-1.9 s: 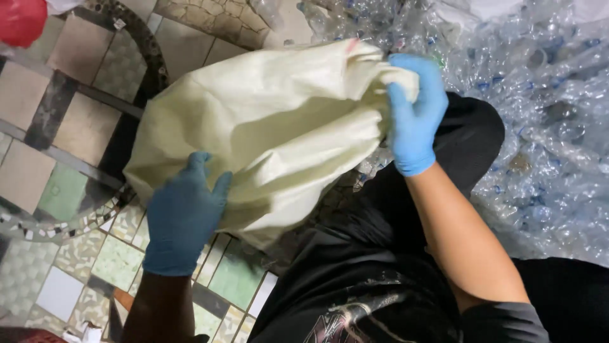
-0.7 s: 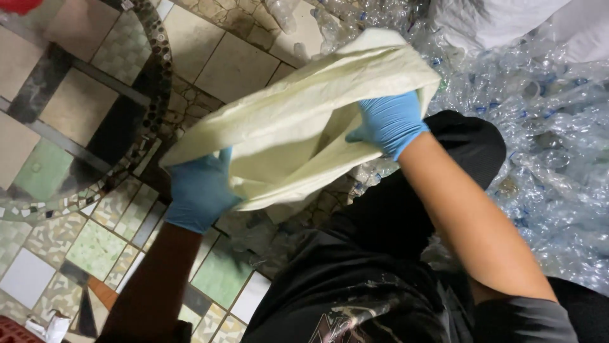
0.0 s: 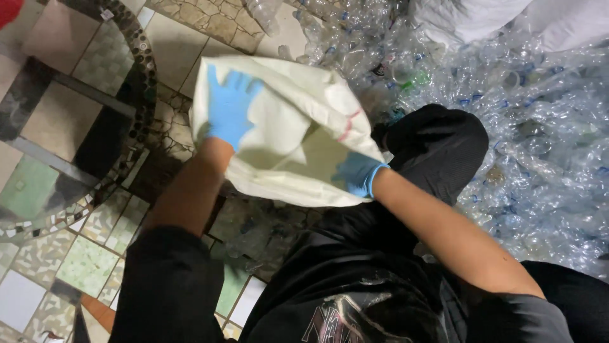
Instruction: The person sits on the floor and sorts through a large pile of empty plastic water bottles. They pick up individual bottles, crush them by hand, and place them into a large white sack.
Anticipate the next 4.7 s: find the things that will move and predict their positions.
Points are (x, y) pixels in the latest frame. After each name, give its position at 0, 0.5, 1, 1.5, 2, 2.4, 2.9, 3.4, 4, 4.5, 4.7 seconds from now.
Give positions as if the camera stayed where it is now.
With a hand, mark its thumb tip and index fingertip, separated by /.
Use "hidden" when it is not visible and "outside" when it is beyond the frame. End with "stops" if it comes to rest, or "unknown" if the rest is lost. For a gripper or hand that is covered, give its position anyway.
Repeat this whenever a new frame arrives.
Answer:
cream woven sack with red stripe: (285, 133) (286, 140) (304, 154) (295, 161) (264, 166) (222, 145) (288, 155) (291, 151) (252, 160) (234, 179) (258, 169)
clear plastic bottle: hidden hidden hidden hidden hidden hidden (410, 206) (518, 168) (470, 174) (244, 187) hidden
left hand: (253, 127)/(259, 79) (250, 138)/(252, 116) (292, 234)/(277, 237) (292, 226)/(290, 204) (301, 198)/(289, 158) (239, 223)/(248, 199) (295, 200)/(302, 166) (313, 183)/(318, 152) (322, 175)/(330, 160) (331, 187)/(329, 196) (314, 209)/(330, 203)
right hand: (339, 186)/(330, 168) (335, 176)/(321, 165) (339, 90)/(360, 78) (339, 139)/(338, 131) (597, 110)/(577, 100) (491, 177)/(489, 179) (412, 201)/(415, 205) (525, 168)/(521, 167) (499, 211)/(503, 166) (283, 164)/(278, 114) (320, 106)/(318, 100)

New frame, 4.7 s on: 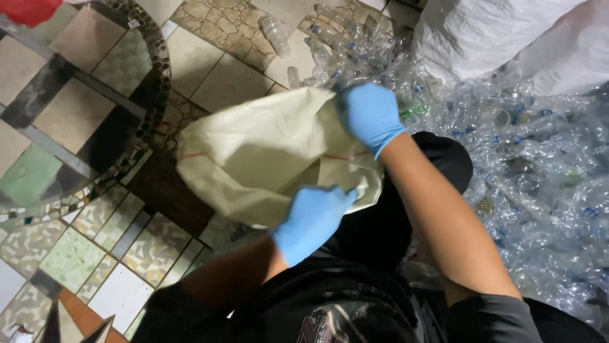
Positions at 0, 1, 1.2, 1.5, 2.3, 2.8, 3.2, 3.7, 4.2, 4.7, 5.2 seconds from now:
cream woven sack with red stripe: (281, 157) (311, 135) (309, 139) (296, 125) (314, 143) (320, 142) stops
clear plastic bottle: hidden hidden hidden hidden (470, 183) (518, 199) (534, 264) (499, 270) (520, 274) (496, 262) (450, 163)
left hand: (329, 201)/(345, 196) (282, 200)/(282, 196) (268, 201)/(274, 199) (259, 187)/(263, 179) (278, 191)/(293, 167) (456, 213)/(486, 187) (550, 265)/(543, 258) (484, 279)/(482, 277) (496, 279)/(507, 273) (474, 260)/(484, 252) (444, 183)/(447, 152)
right hand: (344, 105)/(343, 100) (396, 149)/(414, 149) (445, 128)/(448, 129) (505, 172)/(502, 170) (452, 191)/(471, 189) (502, 198)/(525, 200) (543, 270)/(578, 266) (514, 263)/(521, 259) (551, 276)/(550, 267) (517, 266)/(525, 252) (536, 266)/(542, 246)

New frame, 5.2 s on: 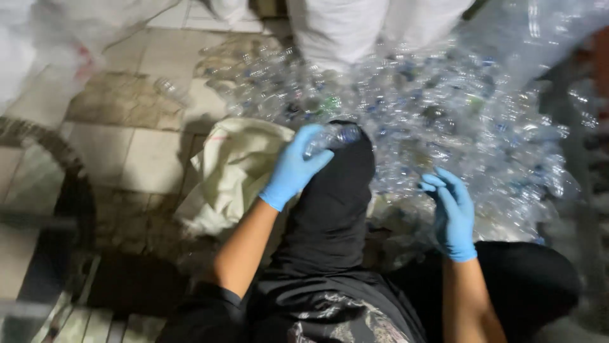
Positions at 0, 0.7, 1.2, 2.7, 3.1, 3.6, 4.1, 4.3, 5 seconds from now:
clear plastic bottle: hidden hidden (382, 196) (462, 144) (460, 131) (466, 154) (467, 152) (398, 147) hidden
left hand: (332, 159)/(323, 132) (300, 145)/(288, 114) (427, 107)/(428, 82) (459, 160)/(451, 167) (445, 155)/(435, 153) (468, 176)/(455, 173) (466, 174)/(453, 150) (415, 166)/(394, 161) (268, 148)/(242, 107)
right hand: (441, 188)/(440, 169) (411, 174)/(414, 170) (380, 199)/(386, 191) (465, 152)/(462, 131) (461, 119)/(470, 111) (459, 157)/(467, 141) (463, 160)/(475, 141) (451, 153)/(434, 121) (404, 193)/(407, 187)

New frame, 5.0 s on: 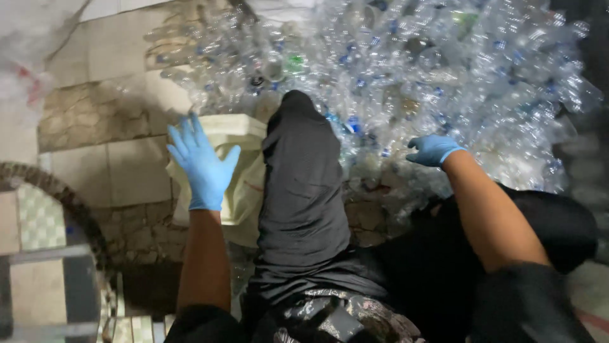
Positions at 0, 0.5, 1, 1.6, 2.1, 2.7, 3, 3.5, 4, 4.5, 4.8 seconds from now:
cream woven sack with red stripe: (226, 171) (226, 171) (226, 171) (226, 171) (226, 171) (226, 171) (226, 171) (226, 171) (231, 179) (209, 163) (209, 163)
clear plastic bottle: hidden (414, 164) (412, 155) (434, 82) (412, 85) (407, 87) (405, 78) (199, 123) (241, 163) hidden hidden
left hand: (240, 149)/(196, 113) (418, 57)/(415, 6) (412, 83)/(417, 38) (466, 44)/(443, 52) (426, 36)/(425, 45) (409, 44)/(409, 37) (413, 45)/(415, 39) (187, 121)/(175, 120) (229, 183)/(199, 173) (329, 115)/(311, 75) (402, 98)/(406, 59)
right hand: (407, 157)/(411, 148) (420, 170)/(426, 163) (411, 163)/(424, 163) (414, 101)/(457, 55) (431, 102)/(433, 70) (426, 109)/(429, 91) (426, 111)/(424, 89) (390, 153)/(391, 132) (400, 167)/(403, 153) (413, 168)/(417, 162) (420, 179)/(427, 173)

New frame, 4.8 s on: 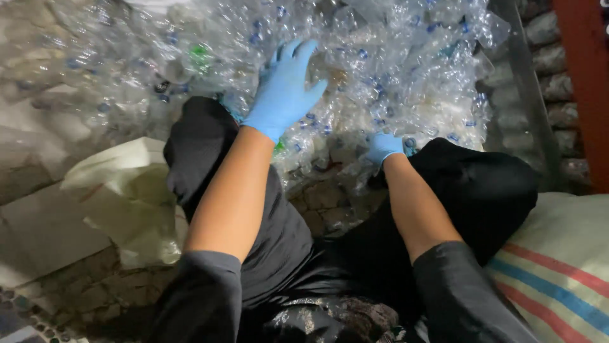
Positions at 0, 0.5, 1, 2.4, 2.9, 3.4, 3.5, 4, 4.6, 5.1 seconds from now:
clear plastic bottle: hidden (357, 138) (352, 104) (320, 99) (310, 96) (321, 93) (321, 93) (315, 97) (319, 106) (322, 101)
left hand: (325, 85)/(319, 42) (329, 87)/(322, 60) (333, 84)/(305, 64) (317, 58)/(324, 79) (304, 50)/(311, 70) (321, 59)/(325, 78) (322, 60)/(325, 78) (309, 52)/(314, 77) (305, 59)/(310, 81) (320, 67)/(318, 82)
right hand: (368, 152)/(373, 144) (358, 155)/(359, 147) (370, 86)/(369, 90) (353, 99)/(330, 108) (326, 133)/(332, 106) (348, 105)/(327, 127) (346, 103)/(324, 102) (331, 116)/(326, 136) (327, 131)/(340, 106) (358, 101)/(337, 121)

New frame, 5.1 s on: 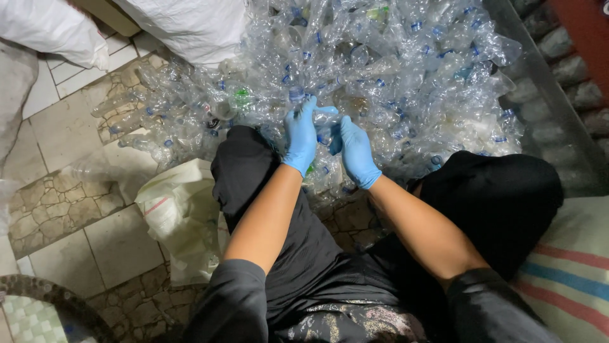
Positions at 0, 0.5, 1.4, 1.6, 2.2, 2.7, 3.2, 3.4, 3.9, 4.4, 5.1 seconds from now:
cream woven sack with red stripe: (181, 219) (181, 219) (181, 219) (181, 219) (204, 228) (171, 220) stops
clear plastic bottle: (319, 124) (328, 127) (152, 187) (137, 219) (194, 210) hidden hidden hidden hidden hidden hidden
clear plastic bottle: hidden hidden hidden hidden hidden hidden hidden hidden (375, 142) (346, 94) (356, 133)
left hand: (313, 96)/(315, 109) (343, 112)/(343, 114) (161, 168)/(136, 162) (148, 200)/(112, 200) (194, 226)/(152, 210) (195, 206)/(156, 186) (320, 97)/(321, 65) (336, 106)/(339, 82) (337, 111)/(337, 91) (339, 119)/(330, 100) (355, 160)/(353, 141)
right hand: (344, 118)/(330, 137) (352, 106)/(343, 138) (339, 121)/(329, 114) (343, 122)/(333, 119) (355, 135)/(352, 137) (354, 163)/(357, 156) (368, 158)/(384, 140) (371, 156)/(391, 139) (369, 145)/(376, 147) (355, 95)/(369, 92) (365, 140)/(368, 117)

